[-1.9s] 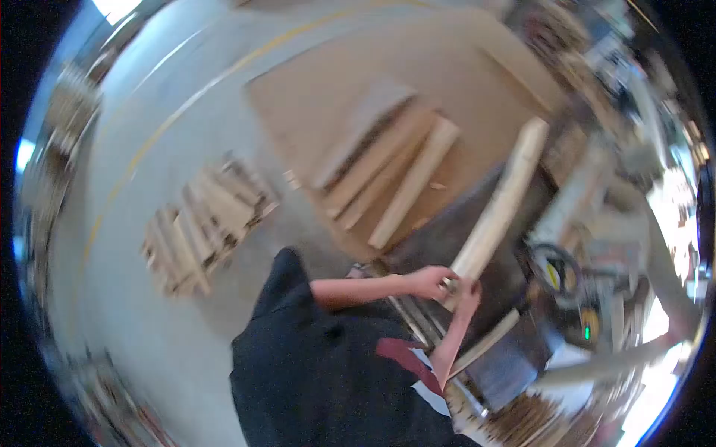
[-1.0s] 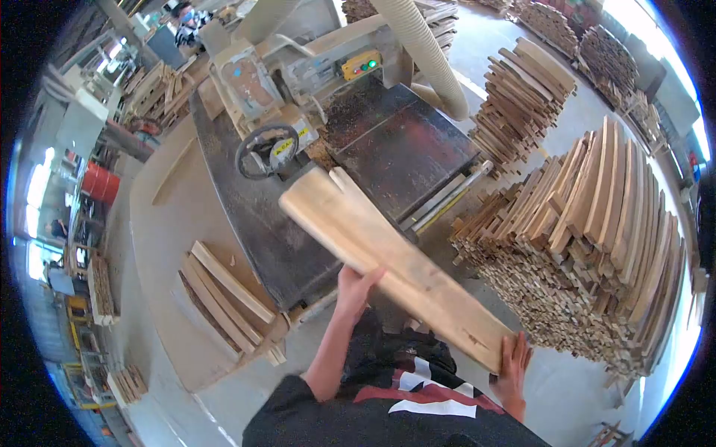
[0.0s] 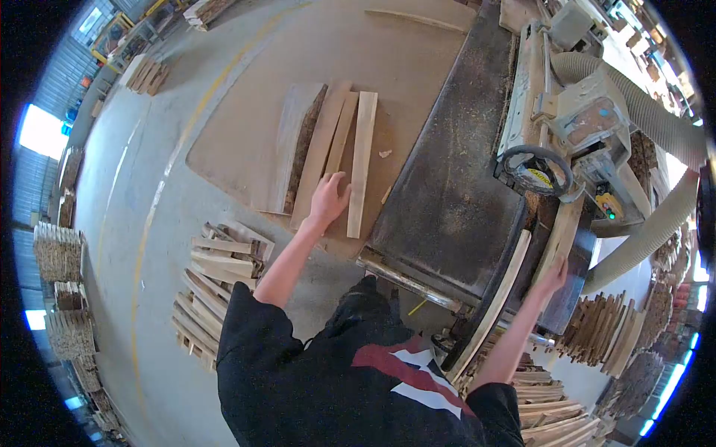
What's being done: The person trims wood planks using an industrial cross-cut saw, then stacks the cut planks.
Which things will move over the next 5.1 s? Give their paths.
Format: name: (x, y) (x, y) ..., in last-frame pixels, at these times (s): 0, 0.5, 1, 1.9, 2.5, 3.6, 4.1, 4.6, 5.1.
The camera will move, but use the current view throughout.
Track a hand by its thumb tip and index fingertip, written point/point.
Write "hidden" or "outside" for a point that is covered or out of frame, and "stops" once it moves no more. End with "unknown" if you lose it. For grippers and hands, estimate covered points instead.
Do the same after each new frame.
pale knotty plank: (562, 232) (561, 251) stops
long pale wood strip: (494, 307) (494, 307) (494, 307) (494, 307) (494, 307) (494, 307) (499, 305) (464, 253) (459, 218)
thick pale wood strip: (361, 164) (424, 202) (478, 272) (518, 214) hidden hidden hidden hidden hidden
narrow brown wood strip: (341, 136) (341, 136) (341, 136) (341, 136) (341, 136) (463, 281) (433, 235) (436, 236) (453, 203)
left hand: (353, 191)/(346, 175) (427, 235)/(434, 229) (469, 307)/(474, 287) (509, 205)/(510, 188) (350, 196)/(344, 178) (458, 299)/(454, 279) (430, 266)/(422, 249) (422, 278)/(419, 257) (441, 253)/(433, 228)
right hand: (554, 256)/(556, 254) (429, 278)/(430, 269) (444, 335)/(436, 330) (508, 242)/(494, 243) (516, 197)/(506, 198) (427, 346)/(433, 340) (488, 327)/(501, 327) (460, 270)/(468, 266) (447, 262)/(450, 254)

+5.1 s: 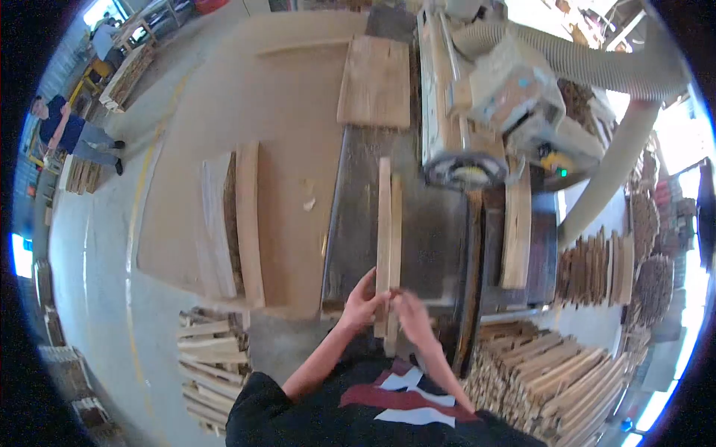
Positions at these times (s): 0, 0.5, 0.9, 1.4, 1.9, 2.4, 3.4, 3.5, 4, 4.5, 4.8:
long pale wood strip: (395, 251) (390, 219) (390, 219) (390, 219) (378, 299) (277, 204) stops
narrow brown wood strip: (384, 240) (396, 125) (387, 37) (387, 1) (387, 1) hidden hidden hidden hidden hidden hidden
wide brown board: (376, 83) (375, 80) (372, 82) (367, 105) (346, 136) (377, 176) (450, 275) (452, 267) (447, 198) (410, 159) (451, 27)
left hand: (389, 292)/(375, 268) (351, 96)/(344, 89) (352, 87)/(341, 81) (335, 120)/(320, 114) (311, 161)/(301, 152) (359, 213)/(346, 196) (388, 307)/(383, 290) (390, 298)/(386, 281) (396, 228)/(391, 212) (274, 219)/(272, 212) (265, 275)/(248, 259)
right hand: (398, 298)/(399, 287) (392, 171)/(397, 175) (392, 57)/(400, 59) (391, 254)/(403, 245) (413, 347)/(415, 330) (390, 276)/(381, 268) (445, 333)/(434, 332) (447, 326)/(433, 328) (457, 261)/(444, 276) (459, 205)/(447, 217) (444, 201)/(436, 207)

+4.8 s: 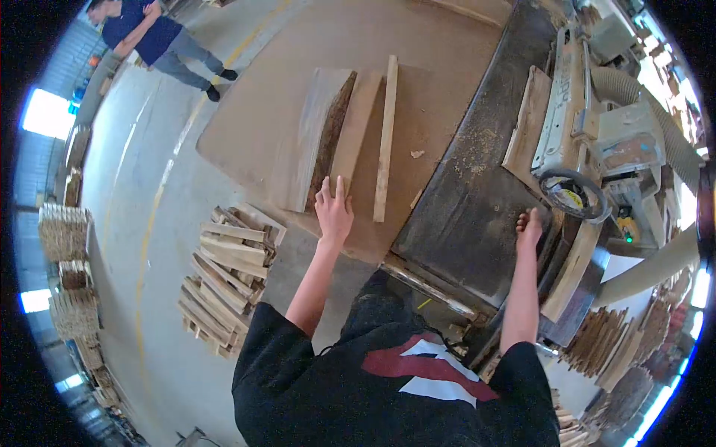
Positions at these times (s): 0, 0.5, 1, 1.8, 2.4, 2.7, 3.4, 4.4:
reddish-brown narrow plank: (354, 132) (355, 202) (465, 263) (513, 244) (525, 232) (525, 232) (539, 220) hidden
wide brown board: (528, 132) (528, 132) (528, 132) (528, 132) (528, 132) (528, 132) (528, 132) (523, 53)
left hand: (348, 201)/(338, 178) (341, 250)/(371, 257) (459, 323)/(460, 304) (518, 287)/(525, 268) (537, 257)/(543, 236) (537, 256)/(543, 235) (488, 204)/(491, 197) (492, 60)/(486, 50)
right hand: (536, 209)/(526, 211) (478, 296)/(472, 293) (425, 365)/(426, 353) (482, 327)/(466, 328) (503, 298)/(487, 301) (503, 297)/(489, 302) (536, 235)/(522, 242) (507, 255)/(498, 258)

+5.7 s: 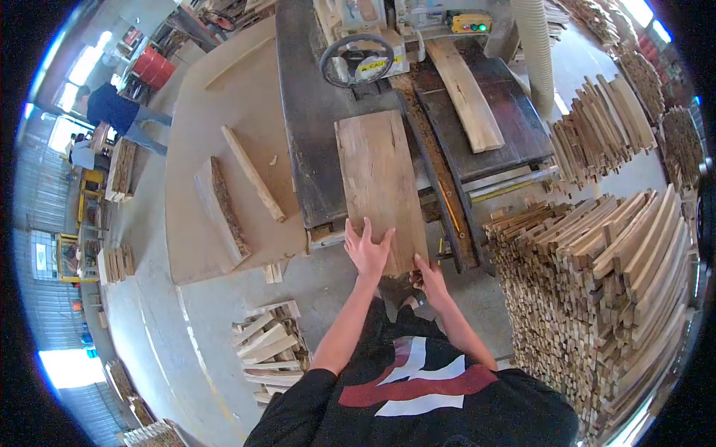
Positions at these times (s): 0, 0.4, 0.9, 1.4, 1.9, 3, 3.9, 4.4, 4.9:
bark-edged wide plank: (220, 215) (220, 215) (220, 215) (220, 215) (220, 215) (326, 196) (388, 155) (376, 126) (374, 117)
wide brown board: (380, 190) (386, 145) (350, 99) (332, 96) (326, 75) hidden hidden hidden hidden
left hand: (391, 231)/(367, 218) (397, 183)/(375, 176) (374, 125)/(354, 123) (323, 126)/(305, 119) (209, 235)/(210, 246) (328, 242)/(318, 242) (413, 184)/(393, 166) (394, 144)/(368, 128) (385, 136)/(349, 131)
right hand: (421, 254)/(416, 259) (423, 216)/(414, 236) (404, 156)/(397, 173) (391, 119)/(388, 133) (372, 100)/(372, 110) (344, 303)/(351, 265) (431, 218)/(423, 225) (415, 174)/(406, 190) (412, 162)/(403, 179)

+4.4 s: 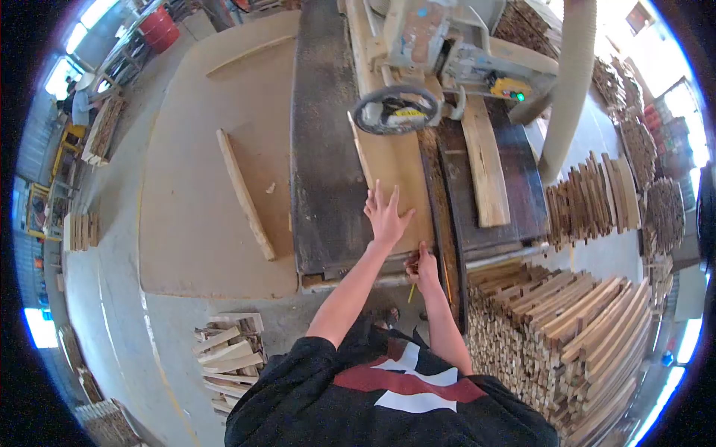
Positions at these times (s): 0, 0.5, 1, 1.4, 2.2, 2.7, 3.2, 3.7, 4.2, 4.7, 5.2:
bark-edged wide plank: (392, 179) (390, 167) (389, 164) (389, 159) (389, 154) (376, 143) (380, 144) (385, 153) stops
thin pale wood strip: (249, 54) (249, 54) (249, 54) (249, 54) (249, 54) (249, 54) (251, 69) (276, 110) (328, 93) (332, 35) outside
left hand: (411, 210)/(387, 187) (403, 199)/(366, 184) (402, 197)/(366, 182) (401, 191)/(366, 177) (374, 177)/(357, 166) (277, 49)/(271, 35) (278, 63)/(272, 65) (289, 151)/(288, 144) (315, 140)/(317, 137) (323, 64)/(330, 67) (332, 133)/(332, 136)
right hand: (423, 242)/(410, 256) (422, 229)/(410, 245) (422, 228)/(409, 242) (420, 222)/(407, 236) (420, 219)/(408, 234) (424, 225)/(413, 241) (429, 236)/(417, 249) (421, 218)/(407, 234) stops

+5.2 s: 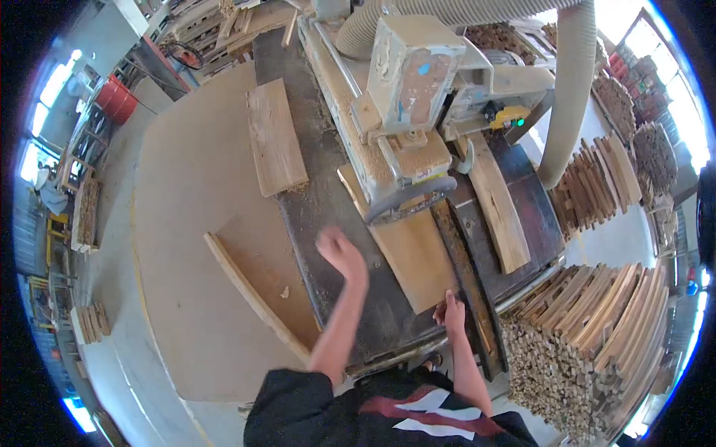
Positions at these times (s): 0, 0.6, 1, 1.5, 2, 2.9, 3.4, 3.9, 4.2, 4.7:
bark-edged wide plank: (405, 240) (399, 226) (379, 194) (318, 110) hidden hidden hidden hidden hidden hidden
wide brown board: (275, 137) (275, 137) (276, 136) (278, 145) (363, 267) (433, 290) (416, 246) (414, 247) (405, 228) (389, 211)
left hand: (338, 230)/(338, 231) (394, 248)/(372, 236) (287, 154)/(267, 147) (290, 166)/(265, 170) (382, 310)/(365, 313) (447, 335)/(440, 337) (430, 287)/(419, 288) (420, 278)/(413, 281) (401, 260)/(392, 256) (397, 292)/(384, 284)
right hand: (451, 289)/(439, 306) (442, 264)/(433, 283) (435, 228)/(419, 252) (418, 253)/(416, 264) (435, 324)/(433, 330) (464, 339)/(455, 352) (446, 296)/(440, 311) (445, 288)/(440, 306) (434, 258)/(430, 275) (429, 243)/(418, 259)

